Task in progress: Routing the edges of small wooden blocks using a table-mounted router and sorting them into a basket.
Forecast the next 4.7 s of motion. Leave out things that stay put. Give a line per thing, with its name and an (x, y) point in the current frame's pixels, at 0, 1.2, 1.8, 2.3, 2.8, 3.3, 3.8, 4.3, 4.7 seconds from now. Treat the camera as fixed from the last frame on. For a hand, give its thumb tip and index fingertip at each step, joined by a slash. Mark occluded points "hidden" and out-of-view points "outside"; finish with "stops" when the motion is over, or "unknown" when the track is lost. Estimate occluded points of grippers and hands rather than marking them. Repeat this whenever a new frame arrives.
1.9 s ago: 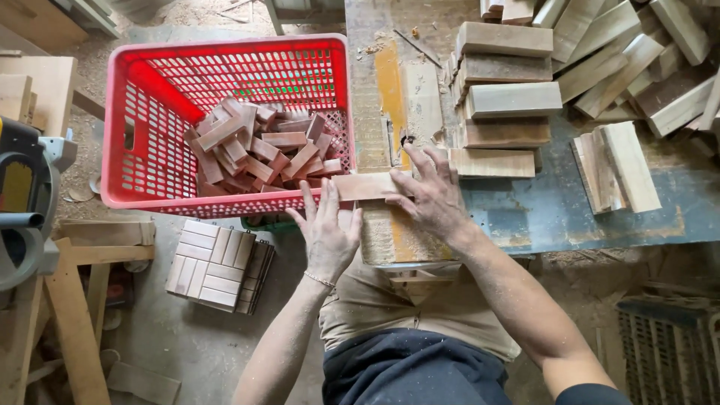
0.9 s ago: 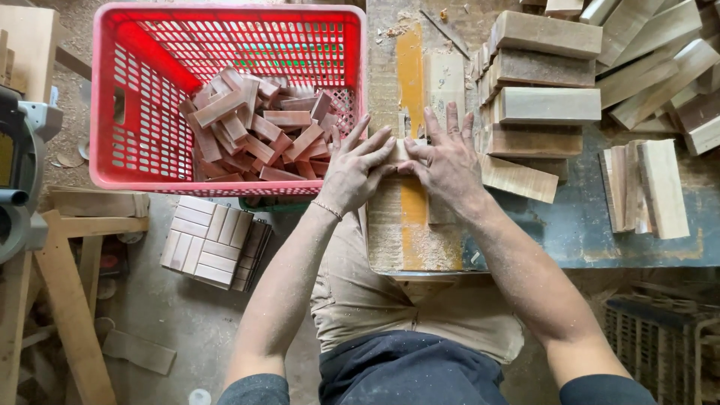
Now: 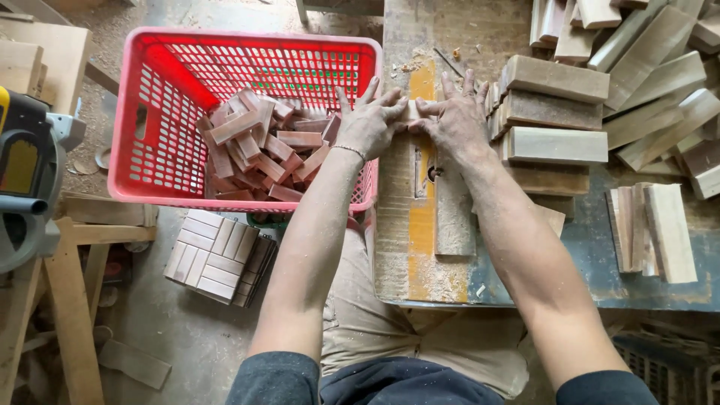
pale pinkish wooden block: (412, 110) (389, 216) (404, 199) (409, 167) (412, 134) (414, 103) (398, 156) (272, 113) (251, 138)
left hand: (406, 121)/(407, 100) (356, 243)/(377, 230) (399, 221)/(406, 197) (401, 187)/(408, 162) (397, 150)/(408, 128) (403, 117)/(406, 97) (388, 180)/(396, 180) (241, 148)/(250, 152) (393, 206)/(392, 190)
right hand: (411, 122)/(415, 107) (420, 247)/(421, 237) (402, 219)/(415, 188) (408, 185)/(415, 154) (410, 149)/(414, 125) (414, 116)/(418, 90) (436, 159)/(437, 135) (417, 186)/(419, 155) (554, 221)/(565, 203)

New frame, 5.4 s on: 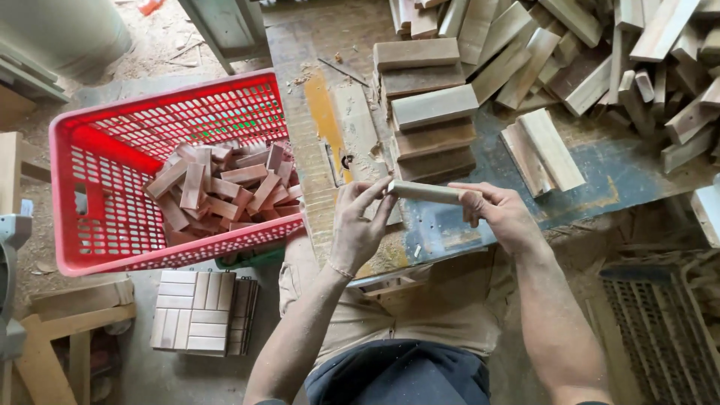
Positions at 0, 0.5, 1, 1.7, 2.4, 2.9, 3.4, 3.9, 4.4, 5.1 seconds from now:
light yellowish wooden block: (429, 192) (306, 224) (302, 204) (322, 212) (313, 167) (307, 144) (303, 98) (291, 131) (315, 224) (320, 166)
left hand: (393, 198)/(389, 178) (286, 239)/(265, 204) (306, 215)/(307, 197) (324, 230)/(320, 209) (319, 184)/(312, 165) (309, 160)/(307, 143) (290, 120)/(298, 95) (314, 130)/(295, 119) (319, 230)/(301, 202) (325, 181)/(321, 165)
right hand: (463, 192)/(456, 183) (351, 237)/(343, 202) (333, 257)/(323, 243) (329, 233)/(330, 196) (324, 183)/(321, 157) (320, 159)/(316, 135) (312, 111)/(307, 86) (302, 185)/(323, 120) (345, 232)/(335, 204) (331, 178)/(323, 152)

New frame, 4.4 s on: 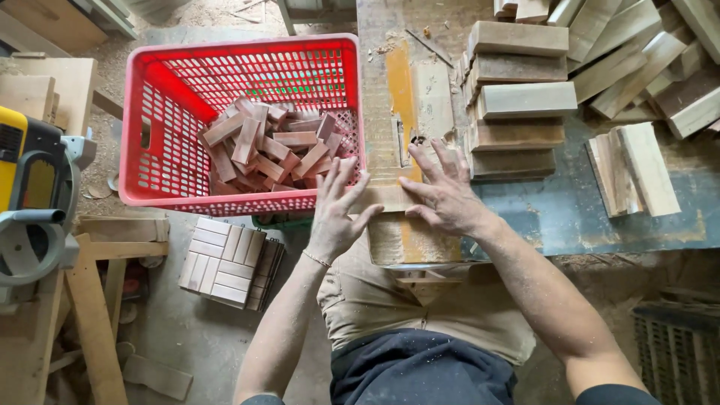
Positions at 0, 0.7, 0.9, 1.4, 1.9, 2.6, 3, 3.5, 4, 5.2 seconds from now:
light yellowish wooden block: (382, 198) (397, 153) (398, 142) (389, 93) (385, 99) (240, 107) (236, 101) stops
dark brown wooden block: (513, 162) (513, 162) (513, 162) (513, 162) (513, 162) (513, 162) (513, 162) (455, 176) (385, 188) (388, 125)
left hand: (381, 205)/(370, 174) (389, 158)/(388, 140) (386, 140)/(388, 124) (380, 98)/(380, 83) (330, 71)/(353, 76) (280, 130)/(262, 140) (485, 198)/(470, 146) (429, 205)/(410, 164) (364, 214)/(348, 188) (383, 136)/(383, 115)
right hand: (404, 213)/(399, 183) (400, 156)/(395, 127) (400, 142)/(394, 113) (395, 96)/(394, 75) (424, 91)/(421, 69) (462, 122)/(466, 97) (553, 173)/(573, 144) (481, 194)/(512, 160) (405, 204)/(412, 166) (391, 136)/(390, 115)

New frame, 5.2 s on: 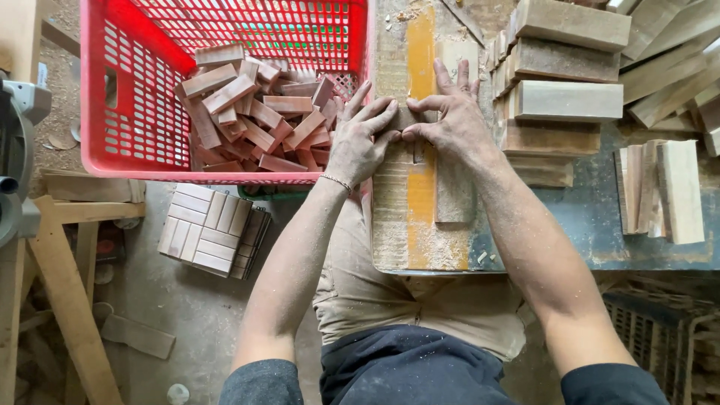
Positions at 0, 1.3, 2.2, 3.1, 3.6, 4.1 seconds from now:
dark brown wooden block: (403, 118) (390, 191) (405, 146) (406, 123) (408, 88) (400, 54)
left hand: (396, 131)/(398, 106) (383, 189)/(356, 162) (404, 161)/(404, 131) (401, 133)/(403, 102) (402, 97)/(405, 65) (389, 66)/(388, 31)
right hand: (405, 132)/(406, 106) (406, 217)/(413, 184) (404, 163)/(406, 130) (408, 137)/(405, 102) (406, 100)/(405, 64) (403, 67)/(407, 27)

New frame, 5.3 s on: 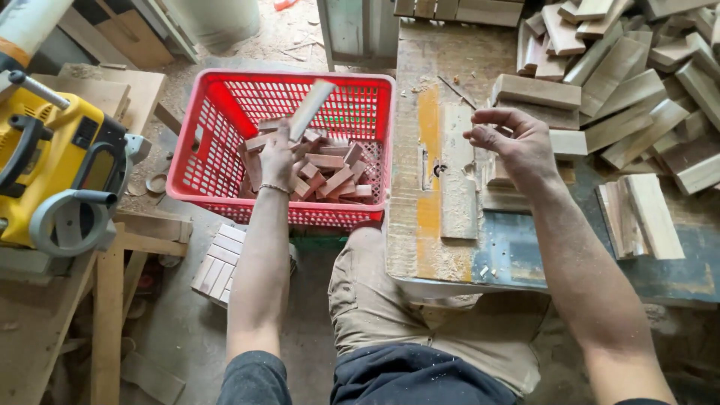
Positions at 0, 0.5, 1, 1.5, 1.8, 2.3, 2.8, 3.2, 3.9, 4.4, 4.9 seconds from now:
dark brown wooden block: (311, 109) (294, 159) stops
reddish brown wooden block: (501, 171) (501, 171) (471, 185) (409, 208) (410, 204) (420, 178) (421, 147) (419, 119) (403, 210) (421, 184) (422, 166)
left hand: (282, 122)/(286, 130) (488, 188)/(482, 152) (449, 214)/(434, 171) (395, 230)/(377, 199) (405, 215)/(389, 188) (415, 189)/(415, 169) (416, 160)/(415, 141) (407, 132)/(409, 110) (406, 218)/(368, 174) (417, 196)/(417, 178) (418, 179)/(418, 160)
right hand: (469, 128)/(476, 112) (578, 181)/(595, 154) (497, 211)/(520, 183) (433, 228)/(442, 200) (422, 216)/(428, 201) (424, 188)/(428, 171) (425, 157)/(429, 139) (433, 139)/(442, 108) (421, 229)/(423, 201) (423, 197)/(424, 174) (425, 177)/(425, 154)

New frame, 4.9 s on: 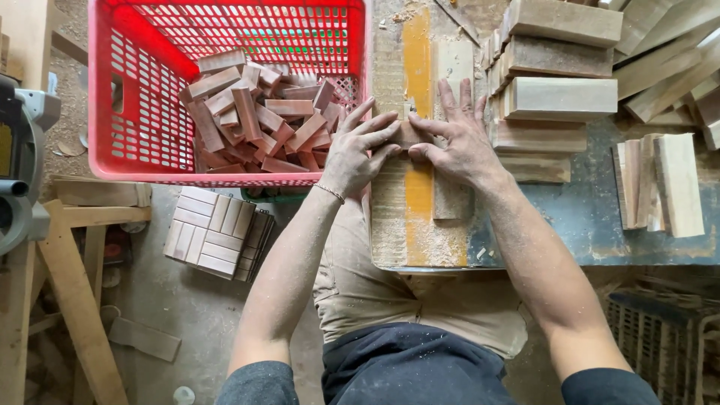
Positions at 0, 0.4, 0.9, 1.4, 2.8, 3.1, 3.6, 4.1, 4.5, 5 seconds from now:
reddish brown wooden block: (406, 134) (405, 125) (404, 118) (404, 89) (255, 75) (255, 120) stops
tan wooden block: (533, 168) (533, 168) (533, 168) (533, 168) (533, 168) (533, 168) (540, 184) (458, 224) (388, 201) (392, 179)
left hand: (400, 147)/(399, 124) (397, 140)/(399, 120) (397, 135)/(399, 111) (397, 105)/(399, 83) (239, 111)/(239, 129) (386, 154)/(370, 124) (519, 216)/(504, 154) (434, 235)/(430, 235) (369, 193)/(353, 177) (379, 181)/(363, 143)
right hand: (410, 148)/(409, 117) (414, 143)/(408, 109) (412, 138)/(408, 103) (408, 107)/(407, 74) (554, 116)/(548, 96) (608, 149)/(626, 127) (551, 205)/(593, 172) (485, 217)/(516, 227) (424, 225)/(434, 187) (407, 198)/(419, 163)

